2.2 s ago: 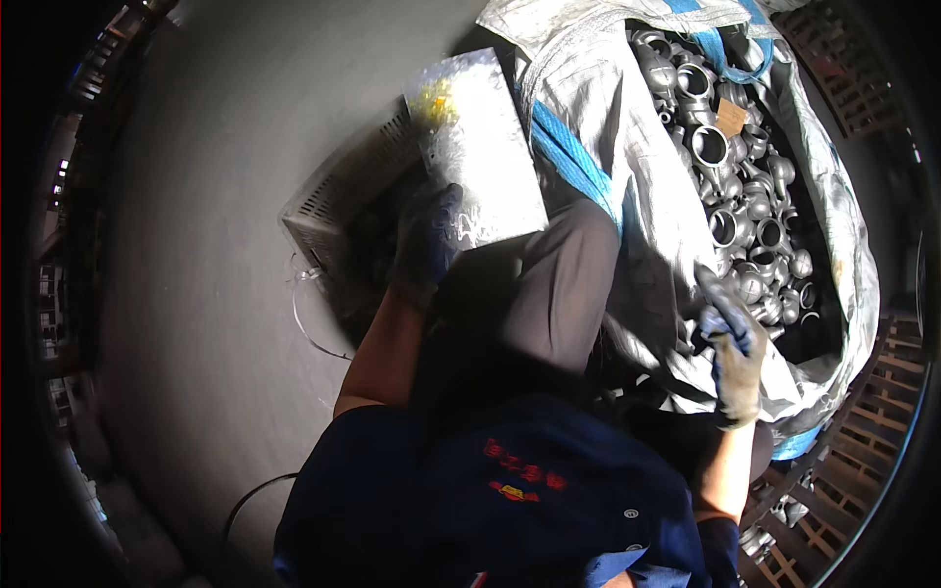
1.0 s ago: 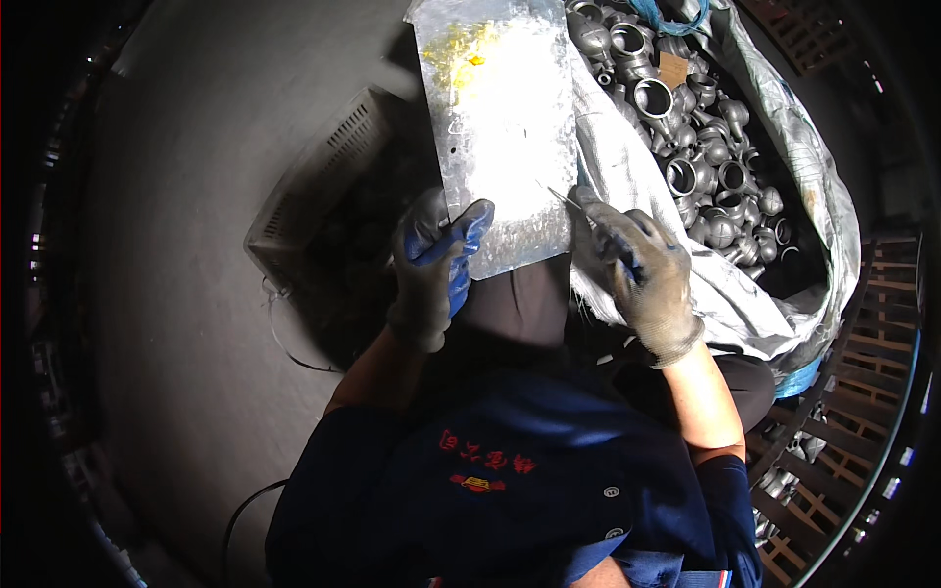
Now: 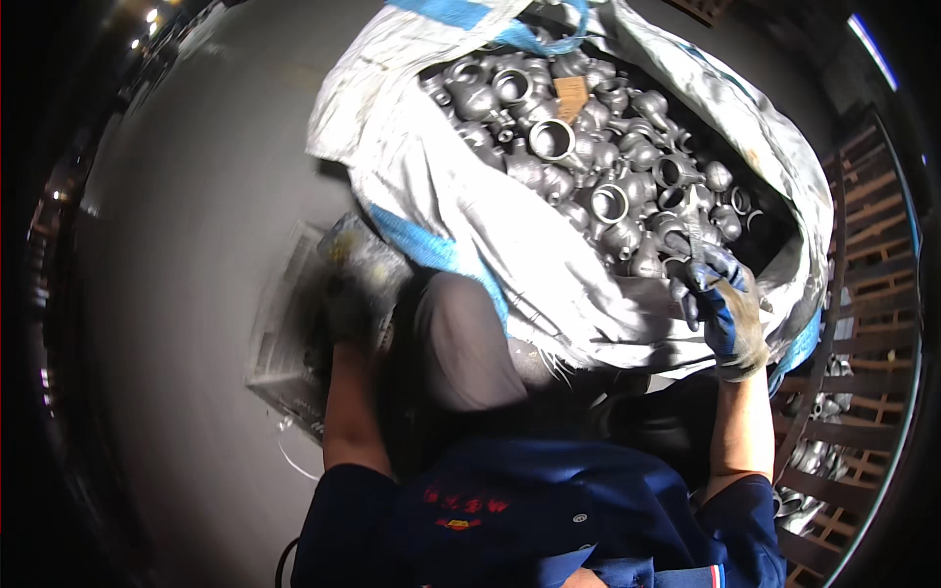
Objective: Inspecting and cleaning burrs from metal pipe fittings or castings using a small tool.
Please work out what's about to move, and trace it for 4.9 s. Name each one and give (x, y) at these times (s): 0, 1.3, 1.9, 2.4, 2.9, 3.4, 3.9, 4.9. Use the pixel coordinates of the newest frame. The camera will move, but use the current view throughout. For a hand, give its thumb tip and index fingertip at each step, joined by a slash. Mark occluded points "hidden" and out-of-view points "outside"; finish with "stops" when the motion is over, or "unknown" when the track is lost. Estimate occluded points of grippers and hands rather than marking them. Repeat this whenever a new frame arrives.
thin metal scraper blade: (694, 235) (718, 236) (755, 252) (755, 253) (747, 247) (751, 252) (763, 261) (760, 262)
gray cast valve body: hidden (657, 247) (682, 249) (678, 259) (661, 266) (667, 266) (674, 270) (664, 257)
left hand: (347, 275)/(350, 265) (674, 210)/(676, 210) (635, 236)/(641, 217) (621, 235)/(624, 218) (606, 228)/(613, 230) (611, 223)/(624, 227) (621, 235)/(631, 231) (608, 236)/(625, 256)
right hand: (699, 264)/(682, 268) (690, 267)/(696, 239) (733, 262)/(722, 269) (732, 275)/(718, 270) (702, 302)/(713, 264) (729, 278)/(719, 274) (736, 286)/(719, 283) (713, 298)/(717, 271)

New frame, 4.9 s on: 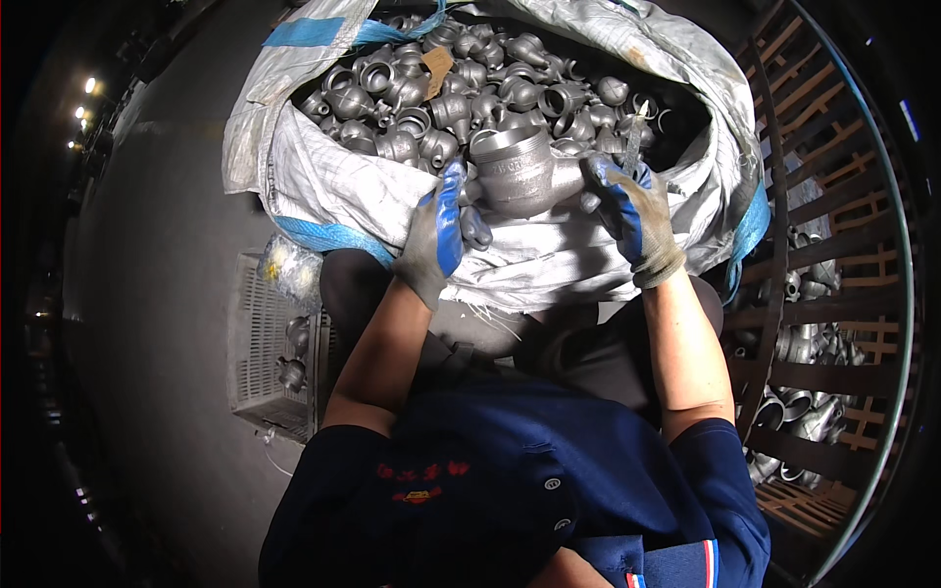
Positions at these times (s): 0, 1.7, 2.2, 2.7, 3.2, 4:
thin metal scraper blade: (634, 141) hidden (688, 122) (579, 168) (536, 172) (580, 134)
gray cast valve body: hidden hidden hidden hidden (411, 130) (494, 114)
left hand: (453, 172)/(486, 186) (382, 119)/(364, 116) (391, 145)/(370, 135) (397, 125)/(364, 112) (419, 141)/(415, 136) (439, 103)/(428, 71)

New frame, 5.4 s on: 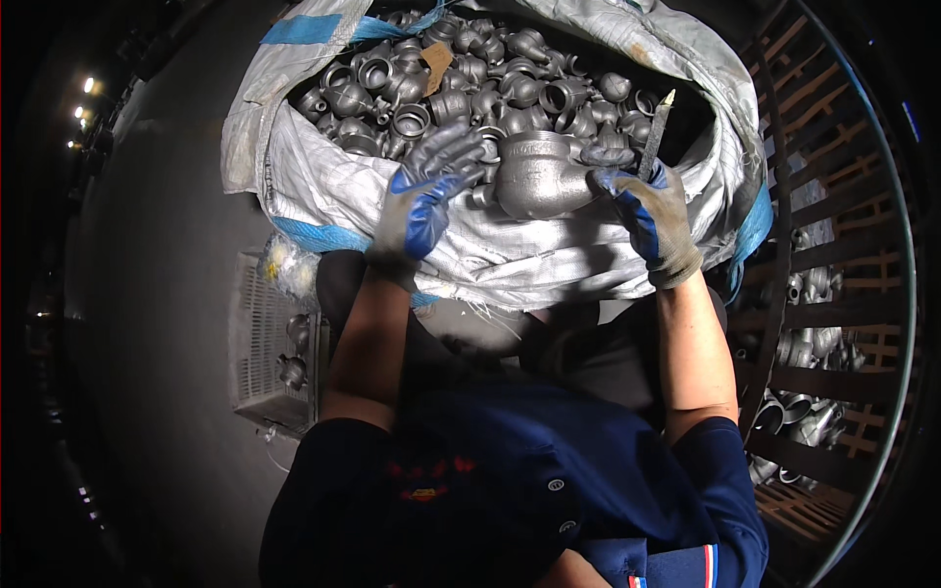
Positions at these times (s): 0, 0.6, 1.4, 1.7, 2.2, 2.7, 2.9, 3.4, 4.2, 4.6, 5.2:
thin metal scraper blade: (654, 138) (592, 133) (523, 198) (520, 195) (525, 193) (522, 199) (546, 165) (500, 230) (571, 155) (636, 128) (683, 140)
gray cast valve body: (540, 176) (499, 181) (482, 185) (479, 186) (480, 186) (483, 185) (487, 185) (504, 191) (520, 194) (544, 210) (572, 191)
left hand: (459, 166)/(465, 130) (450, 172)/(461, 157) (431, 174)/(449, 163) (426, 172)/(444, 157) (433, 179)/(437, 156) (443, 184)/(446, 162) (444, 183)/(450, 161) (451, 171)/(487, 161) (470, 183)/(482, 164) (495, 169)/(526, 164) (508, 189)/(518, 159)
right hand: (607, 173)/(604, 167) (603, 179)/(591, 149) (574, 244)/(547, 197) (574, 244)/(546, 194) (576, 240)/(551, 193) (578, 238)/(553, 194) (556, 230)/(550, 177) (530, 251)/(521, 194) (541, 205)/(584, 136) (590, 166)/(589, 158) (629, 151)/(625, 155)

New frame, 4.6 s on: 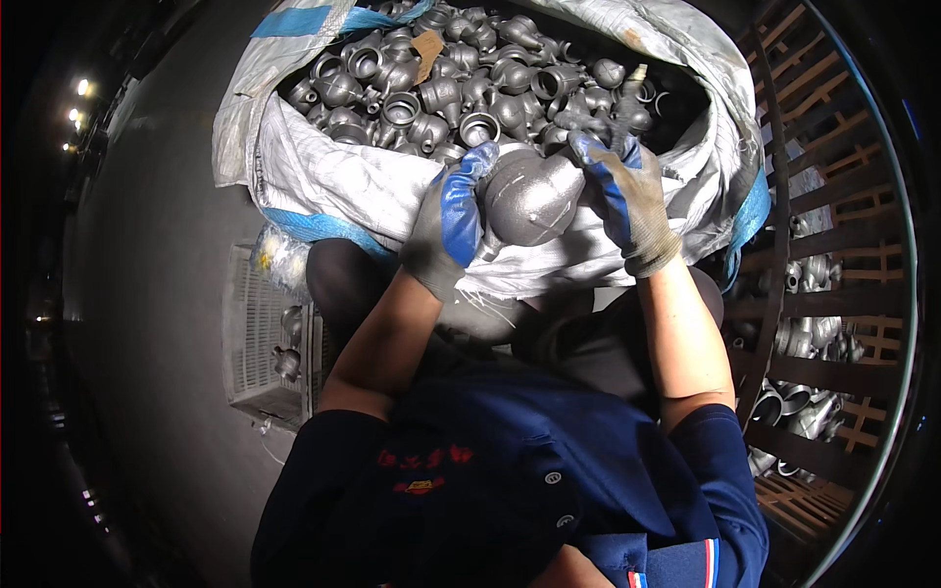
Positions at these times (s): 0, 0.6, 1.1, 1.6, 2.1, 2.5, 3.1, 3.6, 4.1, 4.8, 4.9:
thin metal scraper blade: (626, 109) (675, 121) (651, 112) (639, 111) (622, 121) (611, 122) (607, 118) (633, 122) (614, 128) (514, 158) (505, 157)
gray cast valve body: (532, 194) (560, 174) (545, 157) (529, 158) (513, 170) (513, 158) (500, 151) (516, 164) (526, 211) (449, 141) (446, 142)
left hand: (481, 153)/(514, 148) (494, 173)/(505, 142) (456, 152)/(474, 129) (452, 146)/(465, 124) (443, 147)/(465, 146) (430, 146)/(460, 139) (431, 149)/(464, 152) (458, 158)/(467, 148) (517, 233)/(522, 213) (464, 201)/(472, 167) (470, 197)/(462, 164)
right hand: (579, 148)/(578, 140) (619, 133)/(615, 137) (620, 132)/(612, 133) (606, 146)/(601, 153) (597, 148)/(591, 155) (591, 168)/(592, 167) (589, 138)/(584, 166) (589, 158)/(585, 150) (580, 172)/(576, 159) (551, 221)/(537, 180) (546, 220)/(532, 180)

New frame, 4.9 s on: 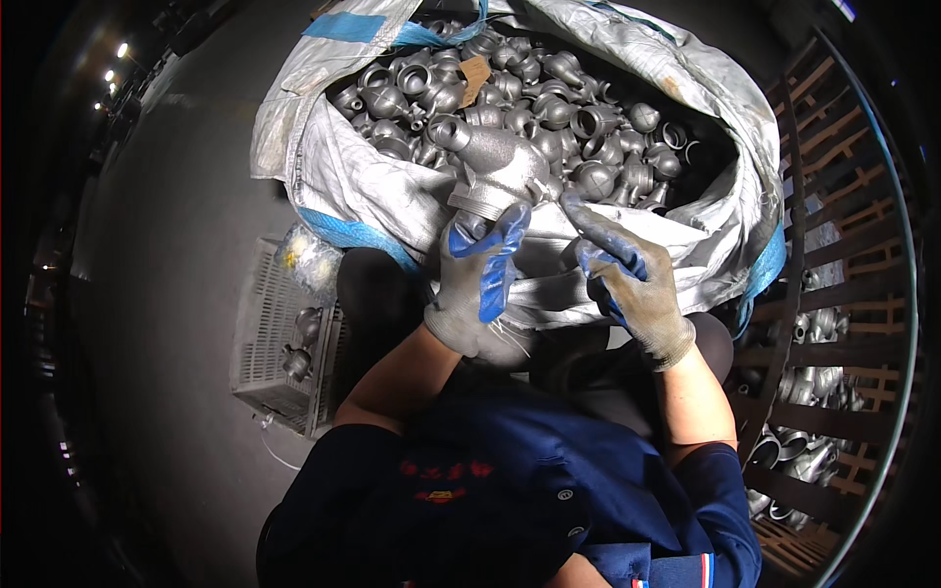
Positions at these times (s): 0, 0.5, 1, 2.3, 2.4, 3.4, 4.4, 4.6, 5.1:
thin metal scraper blade: (554, 194) (548, 190) (548, 197) (611, 178) (610, 177) (600, 190) (547, 213) (547, 211) (554, 217)
gray cast valve body: (498, 172) (500, 172) (496, 171) (511, 200) (510, 200) (508, 191) (499, 184) stops
left hand: (515, 227)/(510, 195) (527, 231)/(513, 199) (522, 226)/(507, 196) (507, 237)/(513, 196) (508, 237)/(511, 194) (519, 222)/(542, 201) (522, 231)/(512, 198) stops
right hand: (586, 258)/(575, 219) (579, 254)/(570, 213) (580, 257)/(571, 217) (601, 227)/(594, 210) (604, 224)/(596, 209) (615, 234)/(603, 200) (582, 266)/(566, 225) stops

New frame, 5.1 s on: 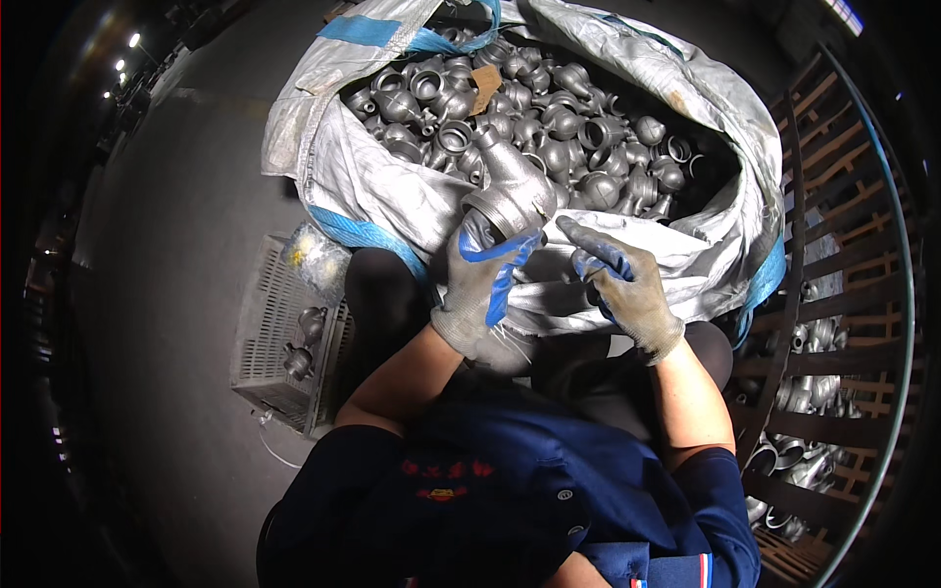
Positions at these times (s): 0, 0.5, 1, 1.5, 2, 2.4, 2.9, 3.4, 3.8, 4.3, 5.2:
thin metal scraper blade: (562, 223) (553, 218) (588, 198) (597, 196) hidden hidden hidden (607, 159) (631, 174) (653, 198) hidden
gray cast valve body: (510, 191) (511, 188) (518, 202) (524, 216) (554, 262) (560, 252) (515, 243) (534, 232) (554, 236) (575, 246) (580, 241)
left hand: (536, 237)/(526, 207) (536, 233)/(524, 205) (522, 228)/(521, 206) (513, 224)/(519, 206) (548, 261)/(549, 240) (537, 237)/(532, 253) (499, 222)/(488, 193) (550, 273)/(532, 204) (551, 280)/(536, 218) (590, 279)/(575, 210) (589, 289)/(597, 235)
right hand: (583, 267)/(569, 233) (582, 273)/(568, 225) (594, 245)/(592, 211) (605, 235)/(599, 211) (626, 223)/(628, 197) (614, 207)/(627, 181) (551, 196)/(564, 176) (573, 189)/(569, 183) (595, 191)/(597, 183) (617, 209)/(620, 194) (631, 214)/(628, 190)

